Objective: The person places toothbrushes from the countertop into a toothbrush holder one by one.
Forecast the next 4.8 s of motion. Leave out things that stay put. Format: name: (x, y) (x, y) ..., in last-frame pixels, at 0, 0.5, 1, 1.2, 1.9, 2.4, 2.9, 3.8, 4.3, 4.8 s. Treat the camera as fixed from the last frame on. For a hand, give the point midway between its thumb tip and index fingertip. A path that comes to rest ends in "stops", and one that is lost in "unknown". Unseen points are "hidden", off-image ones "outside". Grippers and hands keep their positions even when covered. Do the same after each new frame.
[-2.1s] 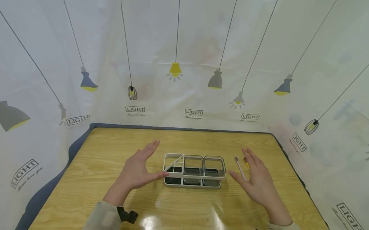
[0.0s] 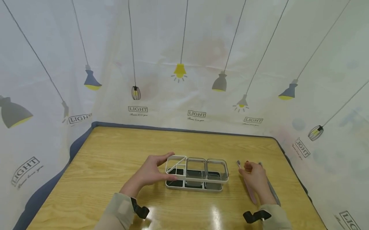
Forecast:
pink toothbrush: (246, 183) (246, 183) (246, 183) (244, 182) (245, 182) (249, 183) (251, 180) (244, 172) (240, 169) (236, 169)
right hand: (240, 164) (239, 164) (239, 164) (239, 165) (239, 167) (243, 164) (244, 158) (239, 148) (236, 146) (231, 144)

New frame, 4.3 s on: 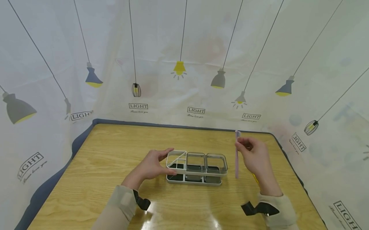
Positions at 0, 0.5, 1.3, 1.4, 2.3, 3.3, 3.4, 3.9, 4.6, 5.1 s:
pink toothbrush: (237, 155) (232, 153) (220, 149) (219, 148) (202, 141) (183, 154) (182, 155) (181, 159) stops
right hand: (234, 140) (230, 139) (220, 137) (218, 136) (202, 135) (183, 144) (183, 146) (181, 150) stops

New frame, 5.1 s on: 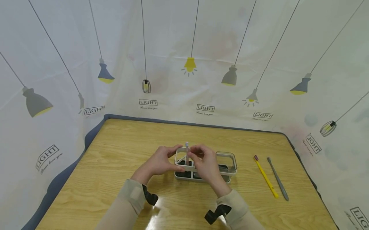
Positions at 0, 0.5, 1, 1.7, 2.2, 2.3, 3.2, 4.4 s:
right hand: (189, 150) (209, 144) (234, 139) (251, 146) (256, 155) (257, 156) (255, 161) (258, 161)

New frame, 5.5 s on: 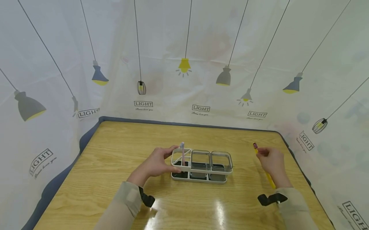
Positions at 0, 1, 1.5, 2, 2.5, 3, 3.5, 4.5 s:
yellow toothbrush: (265, 167) (256, 154) (251, 150) (245, 146) (235, 141) (223, 137) (207, 137) (188, 146)
right hand: (254, 150) (247, 138) (243, 135) (237, 132) (229, 127) (219, 125) (204, 125) (187, 137)

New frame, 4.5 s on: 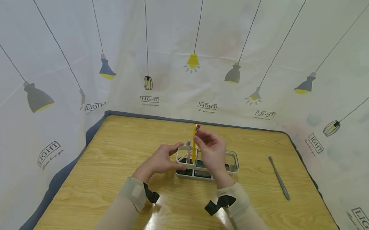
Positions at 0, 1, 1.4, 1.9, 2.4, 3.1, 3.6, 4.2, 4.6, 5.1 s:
yellow toothbrush: (194, 144) (192, 154) stops
right hand: (194, 135) (192, 146) (193, 148) (214, 146) (255, 143) (275, 156) (271, 160) (269, 162) (269, 162) (270, 156)

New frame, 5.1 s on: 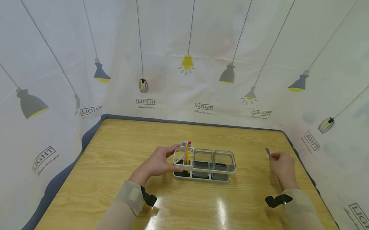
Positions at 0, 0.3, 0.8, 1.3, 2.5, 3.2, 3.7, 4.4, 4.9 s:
gray toothbrush: (276, 171) (276, 168) (273, 160) (267, 152) (241, 144) (220, 139) (205, 138) (191, 144) (188, 154)
right hand: (267, 155) (267, 151) (265, 142) (261, 136) (237, 131) (220, 129) (207, 129) (193, 136) (189, 146)

